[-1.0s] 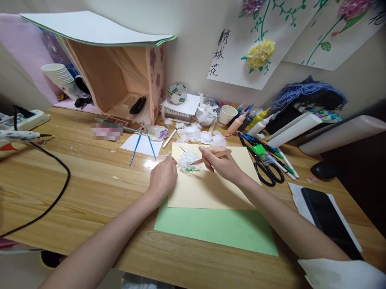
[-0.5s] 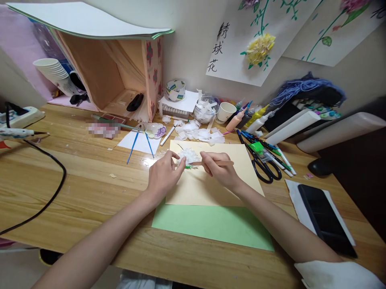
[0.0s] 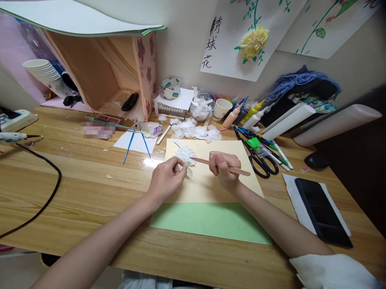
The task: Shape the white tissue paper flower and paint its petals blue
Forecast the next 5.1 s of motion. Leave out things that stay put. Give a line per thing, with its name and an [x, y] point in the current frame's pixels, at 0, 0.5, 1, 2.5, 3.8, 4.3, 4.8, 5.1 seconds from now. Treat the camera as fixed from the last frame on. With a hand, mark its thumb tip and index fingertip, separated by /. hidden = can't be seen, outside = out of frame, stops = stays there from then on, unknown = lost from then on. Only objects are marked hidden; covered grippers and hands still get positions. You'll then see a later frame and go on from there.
wooden craft stick: [220, 166] [204, 172] [202, 171] [184, 135] [207, 174] [203, 173] [188, 165] [199, 167]
left hand: [185, 166]/[184, 169] [181, 164]/[179, 168] [172, 155]/[173, 163] [168, 155]/[171, 164] [180, 168]/[180, 171] [171, 157]/[171, 161] stops
right hand: [217, 154]/[218, 175] [196, 167]/[203, 179] [194, 165]/[200, 178] [184, 141]/[183, 142] [204, 168]/[201, 183] [200, 168]/[198, 181] [192, 156]/[195, 176] [199, 157]/[201, 178]

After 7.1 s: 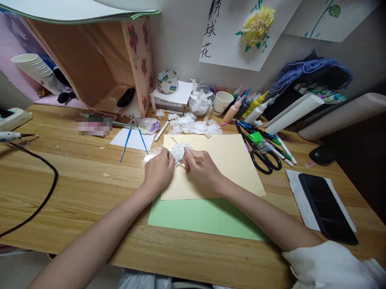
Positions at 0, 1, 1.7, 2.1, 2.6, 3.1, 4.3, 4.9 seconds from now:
wooden craft stick: [196, 160] [184, 122] [189, 128] [215, 132] [215, 150] [220, 154] [206, 165] [209, 155]
small white tissue piece: hidden hidden hidden [196, 135] [195, 158] [191, 167] [186, 162] hidden
left hand: [170, 154]/[169, 158] [168, 155]/[169, 159] [168, 155]/[169, 159] [169, 152]/[172, 156] [191, 163]/[188, 169] [189, 169]/[187, 171] [183, 157]/[181, 159] [173, 153]/[174, 159]
right hand: [182, 148]/[188, 170] [184, 126]/[181, 128] [189, 136]/[189, 135] [200, 134]/[209, 133] [203, 156]/[208, 155] [222, 145]/[207, 155] [205, 160]/[201, 172] [206, 140]/[201, 160]

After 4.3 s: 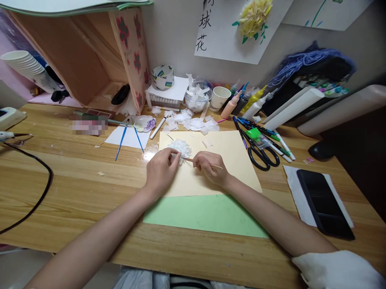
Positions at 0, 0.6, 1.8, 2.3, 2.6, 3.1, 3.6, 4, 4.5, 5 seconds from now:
wooden craft stick: [200, 163] [204, 152] [230, 141] [215, 145] [199, 162] [203, 164] [203, 161] [200, 167] [195, 158] [195, 151]
small white tissue piece: [207, 144] [207, 144] [207, 144] [198, 146] [184, 162] [185, 166] [183, 162] [180, 162] hidden hidden
left hand: [178, 155]/[177, 157] [168, 151]/[170, 157] [168, 151]/[169, 158] [166, 150]/[170, 155] [182, 163]/[181, 164] [181, 168]/[183, 171] [179, 161]/[180, 162] [178, 158]/[178, 158] [169, 153]/[169, 157] [168, 152]/[168, 158]
right hand: [199, 157]/[195, 169] [200, 137]/[196, 157] [222, 128]/[214, 141] [199, 146]/[207, 144] [183, 166]/[191, 160] [203, 154]/[197, 171] [204, 152]/[198, 167] [198, 161]/[196, 173] [189, 145]/[193, 163] [185, 137]/[191, 161]

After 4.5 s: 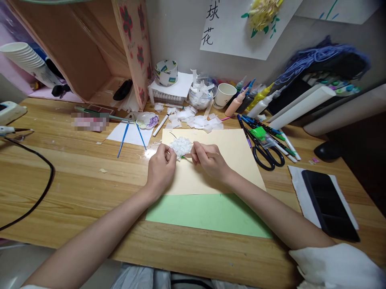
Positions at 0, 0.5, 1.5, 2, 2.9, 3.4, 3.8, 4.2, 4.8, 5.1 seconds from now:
wooden craft stick: [200, 156] [200, 149] [181, 123] [209, 155] [203, 169] [195, 157] [213, 142] [185, 130] [212, 152] [213, 156]
small white tissue piece: hidden hidden hidden hidden hidden hidden hidden [176, 129] [197, 158] [196, 162]
left hand: [172, 150]/[172, 155] [172, 150]/[172, 155] [169, 149]/[170, 157] [187, 159]/[189, 159] [180, 156]/[178, 161] [173, 153]/[174, 159] [172, 153]/[173, 158] [172, 153]/[172, 161] [192, 168]/[191, 160] [190, 167]/[189, 166]
right hand: [193, 143]/[197, 162] [191, 135]/[195, 159] [177, 128]/[176, 126] [197, 158]/[205, 156] [201, 165]/[198, 176] [188, 145]/[195, 163] [204, 127]/[205, 151] [181, 133]/[181, 134] [201, 160]/[208, 155] [200, 165]/[207, 159]

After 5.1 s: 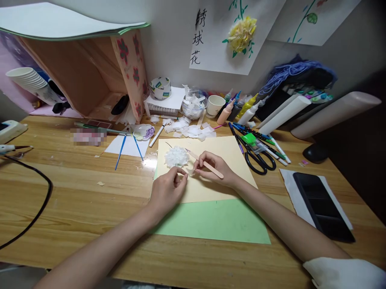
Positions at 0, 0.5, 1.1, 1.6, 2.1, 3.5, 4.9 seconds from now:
wooden craft stick: [206, 165] [213, 167] [206, 175] [200, 174] [204, 166] [185, 148] [195, 164]
small white tissue piece: [191, 171] [189, 174] [184, 169] [181, 167] hidden hidden hidden
left hand: [186, 176]/[185, 175] [185, 176]/[184, 178] [180, 169]/[177, 168] [178, 168]/[176, 166] [176, 174]/[174, 184] stops
right hand: [194, 173]/[201, 167] [211, 161]/[207, 174] [202, 171]/[203, 183] [197, 173]/[198, 182] [198, 156]/[199, 171] [173, 140]/[184, 160] [186, 155]/[194, 175]

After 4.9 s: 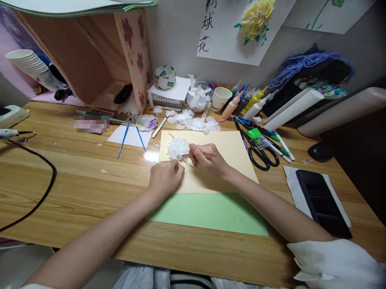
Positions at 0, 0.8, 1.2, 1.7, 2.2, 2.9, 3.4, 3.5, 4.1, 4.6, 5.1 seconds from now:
wooden craft stick: [198, 156] [202, 155] [203, 160] [201, 157] [198, 156] [209, 139] [208, 145] [209, 152] [210, 159] [207, 136] [205, 133]
cream paper sheet with white tissue flower: [206, 162] [206, 162] [206, 162] [206, 162] [206, 162] [206, 162] [204, 172] [205, 171] [205, 171] [205, 173] [203, 169]
left hand: [177, 165]/[176, 173] [177, 165]/[176, 174] [177, 166]/[176, 174] [177, 166]/[176, 173] [177, 165]/[176, 173] [165, 153]/[166, 161] [165, 149]/[164, 149] [165, 149]/[162, 150] [165, 150]/[163, 151] [165, 151]/[163, 153] [168, 141]/[169, 145]
right hand: [190, 146]/[196, 166] [196, 144]/[202, 167] [198, 150]/[204, 171] [193, 149]/[199, 167] [190, 148]/[196, 164] [204, 139]/[199, 140] [211, 154]/[204, 153] [212, 159]/[203, 158] [206, 162]/[197, 160] [198, 144]/[200, 145] [196, 139]/[201, 138]

